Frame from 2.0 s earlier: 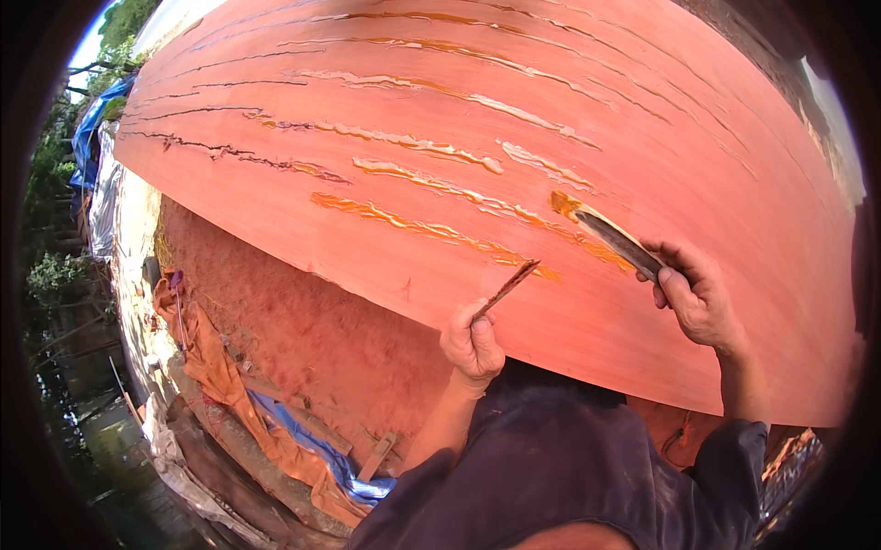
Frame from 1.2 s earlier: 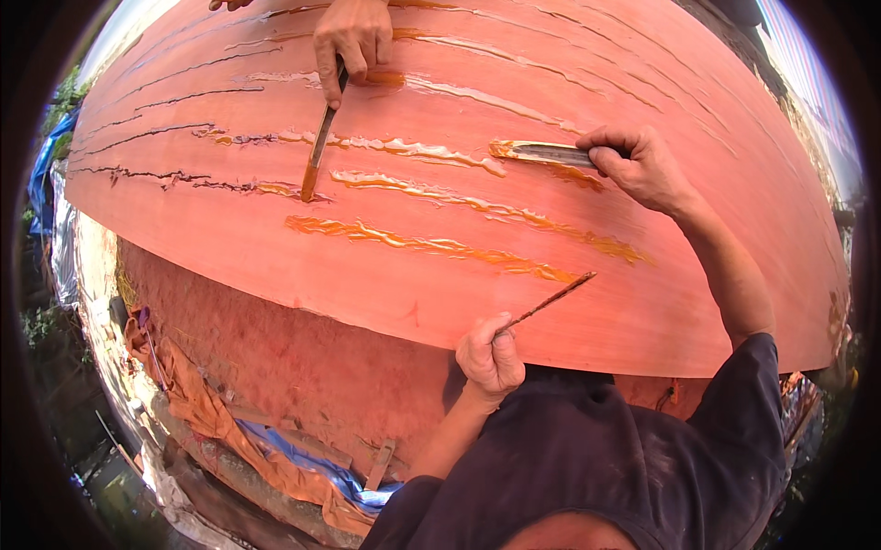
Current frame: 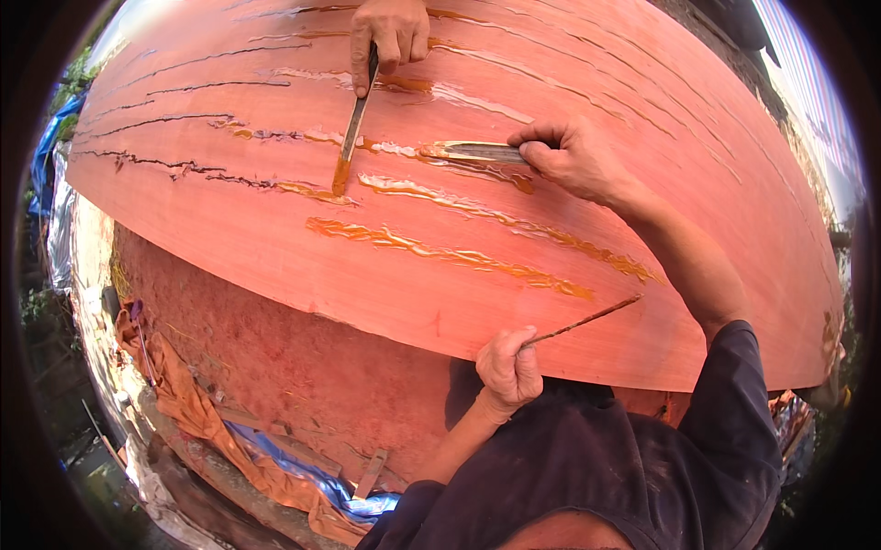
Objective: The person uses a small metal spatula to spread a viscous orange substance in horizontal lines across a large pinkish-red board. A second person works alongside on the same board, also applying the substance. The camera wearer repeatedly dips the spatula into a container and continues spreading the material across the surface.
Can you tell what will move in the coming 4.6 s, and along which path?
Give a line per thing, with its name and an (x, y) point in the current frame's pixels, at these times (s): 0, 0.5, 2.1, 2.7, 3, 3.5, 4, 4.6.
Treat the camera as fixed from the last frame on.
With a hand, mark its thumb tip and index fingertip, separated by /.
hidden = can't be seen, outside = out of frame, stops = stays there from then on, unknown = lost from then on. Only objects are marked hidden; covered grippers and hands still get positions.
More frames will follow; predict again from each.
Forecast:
pale bamboo spatula: (483, 153) (439, 143) (666, 275) (683, 294) (666, 290) (677, 297) (685, 304) (671, 309)
dark flat spatula: (578, 323) (585, 328) (405, 286) (407, 287) (405, 282) (412, 282) stops
left hand: (524, 342)/(526, 325) (526, 342)/(527, 329) (453, 331)/(451, 310) (453, 333)/(452, 313) (451, 331)/(448, 310) (456, 334)/(453, 312) stops
right hand: (529, 148)/(515, 146) (482, 139)/(467, 140) (694, 290)/(685, 278) (702, 329)/(703, 313) (684, 315)/(679, 303) (700, 327)/(696, 315) (700, 338)/(699, 325) (684, 341)/(683, 327)

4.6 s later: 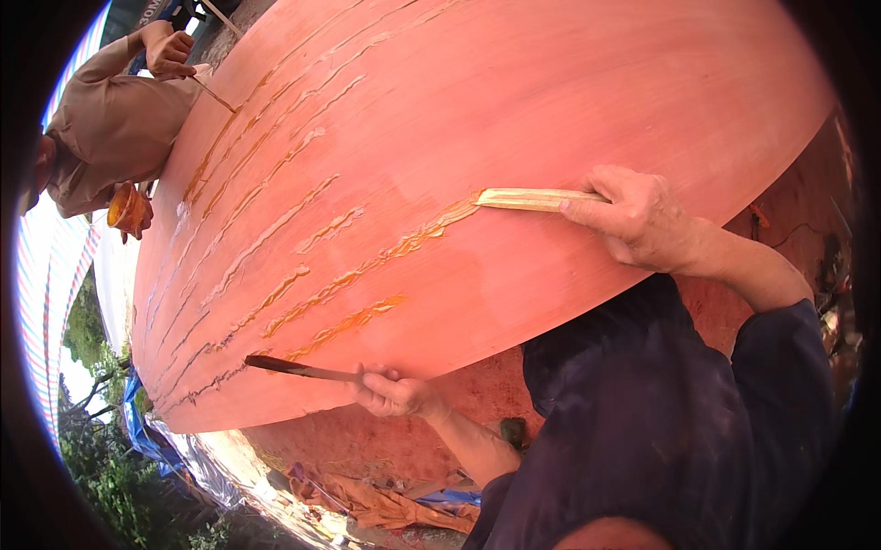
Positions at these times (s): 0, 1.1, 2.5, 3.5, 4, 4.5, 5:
pale bamboo spatula: (540, 201) (456, 262) (497, 240) (482, 199) (419, 190) (443, 171) (450, 158)
dark flat spatula: (306, 371) (310, 364) (304, 361) (320, 356) (335, 357) (285, 373) (242, 465)
left hand: (360, 378)/(356, 362) (365, 375)/(361, 360) (358, 373)/(353, 357) (364, 373)/(364, 357) (375, 374)/(370, 358) (355, 384)/(350, 366) outside/(390, 496)
right hand: (603, 211)/(575, 205) (513, 292)/(496, 280) (560, 270)/(539, 252) (553, 208)/(533, 191) (467, 183)/(449, 180) (486, 164)/(467, 157) (501, 159)/(481, 144)

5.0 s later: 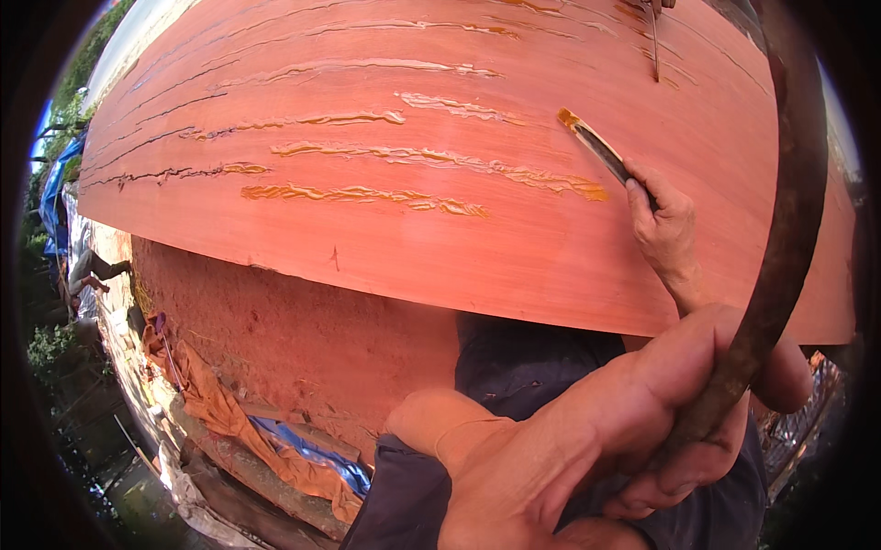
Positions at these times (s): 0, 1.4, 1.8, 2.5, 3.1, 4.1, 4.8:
pale bamboo spatula: (600, 148) (500, 32) (485, 26) (448, 21) (411, 19) outside (671, 221)
dark flat spatula: (791, 227) (185, 275) (188, 267) (191, 268) (194, 271) (184, 262) (167, 223)
left hand: outside/(777, 318) (231, 263)/(235, 250) (230, 265)/(235, 249) (231, 264)/(237, 250) (233, 264)/(239, 250) (228, 262)/(234, 249) (207, 239)/(212, 234)
right hand: (635, 181)/(629, 160) (544, 43)/(527, 40) (521, 23)/(516, 26) (481, 16)/(477, 20) (441, 12)/(439, 18) outside (693, 256)/(679, 251)

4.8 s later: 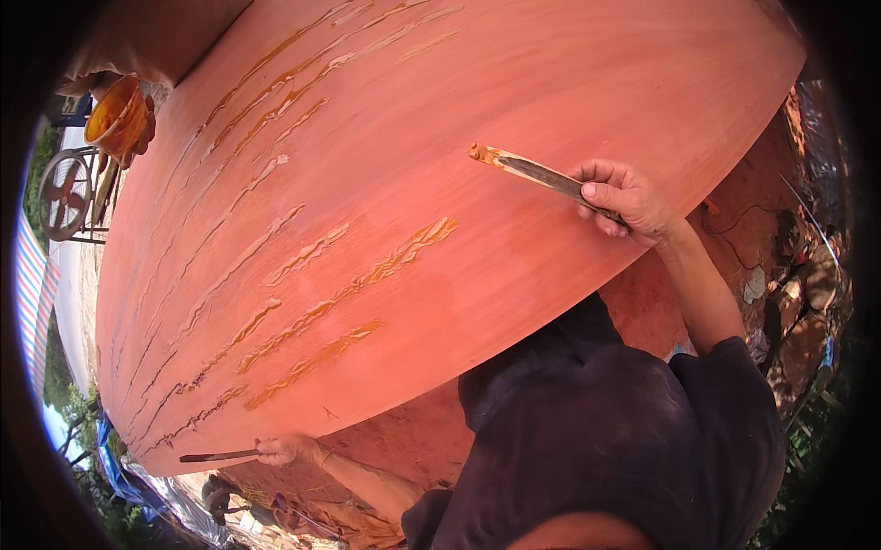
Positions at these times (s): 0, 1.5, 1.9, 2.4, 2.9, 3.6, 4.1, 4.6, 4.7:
pale bamboo spatula: (537, 173) (406, 203) (419, 197) (437, 194) (402, 235) (443, 207) (456, 192) (454, 193) (430, 203)
right hand: (584, 186)/(569, 189) (471, 195)/(436, 198) (489, 196)/(463, 194) (507, 199)/(470, 192) (471, 253)/(440, 240) (491, 211)/(474, 202) (509, 194)/(490, 184) (502, 204)/(486, 192) (477, 205)/(465, 195)

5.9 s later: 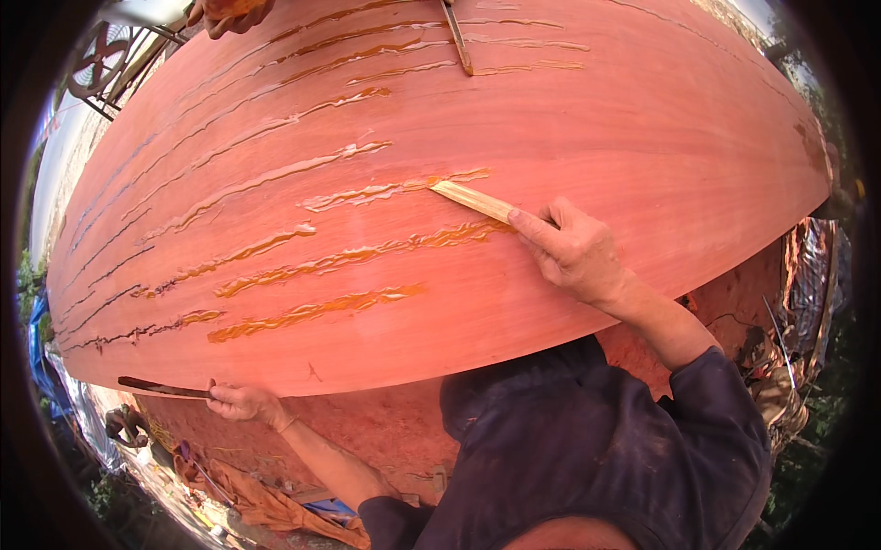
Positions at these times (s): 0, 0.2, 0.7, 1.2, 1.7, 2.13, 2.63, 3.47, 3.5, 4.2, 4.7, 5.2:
pale bamboo spatula: (480, 203) (505, 198) (511, 188) (557, 198) (559, 196) (543, 204) (476, 218) (532, 205) (530, 204) (559, 199) (541, 200) (556, 184)
dark flat spatula: (165, 389) (166, 388) (164, 383) (160, 378) (157, 371) (161, 381) stops
left hand: (210, 390)/(210, 377) (209, 389)/(210, 377) (206, 386)/(206, 375) (199, 381)/(200, 371) (199, 375)/(199, 367) (204, 387)/(205, 377) stops
right hand: (537, 236)/(519, 214) (563, 227)/(539, 207) (557, 221)/(542, 206) (597, 223)/(586, 215) (596, 235)/(583, 215) (594, 229)/(581, 213) (540, 255)/(518, 227) (578, 231)/(563, 213) (577, 229)/(561, 212) (600, 220)/(584, 202) (588, 222)/(569, 210) (603, 205)/(584, 193)

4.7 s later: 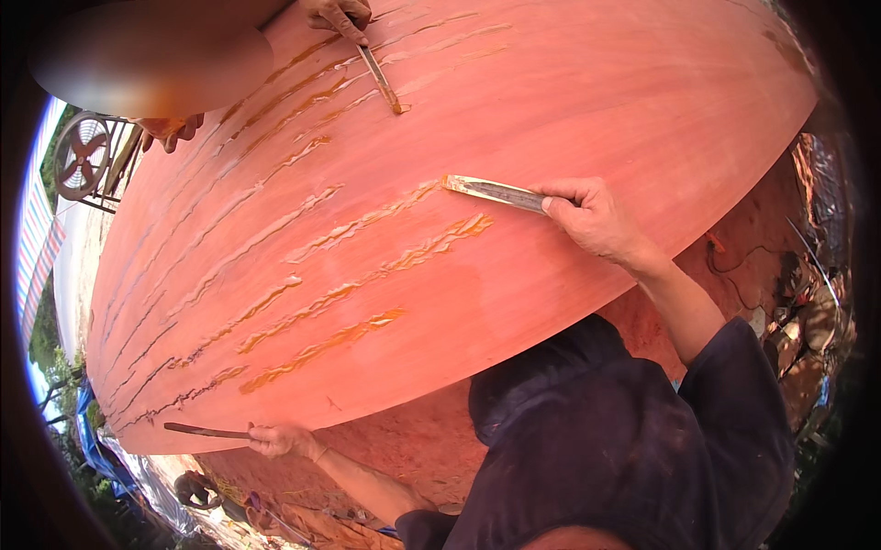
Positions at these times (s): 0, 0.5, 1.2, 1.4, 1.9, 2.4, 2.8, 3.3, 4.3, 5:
pale bamboo spatula: (501, 194) (510, 174) (487, 195) (491, 196) (440, 205) (387, 239) (389, 246) (469, 195) (427, 146) (428, 141)
dark flat spatula: (209, 432) (211, 434) (215, 439) (215, 438) (217, 440) (218, 443) (220, 443) (218, 439) (209, 426) (215, 409)
right hand: (554, 203)/(534, 195) (562, 181)/(542, 174) (536, 193)/(516, 187) (539, 194)/(521, 189) (490, 200)/(474, 191) (433, 225)/(411, 218) (436, 233)/(421, 227) (523, 204)/(501, 200) (485, 134)/(459, 130) (479, 126)/(451, 127)

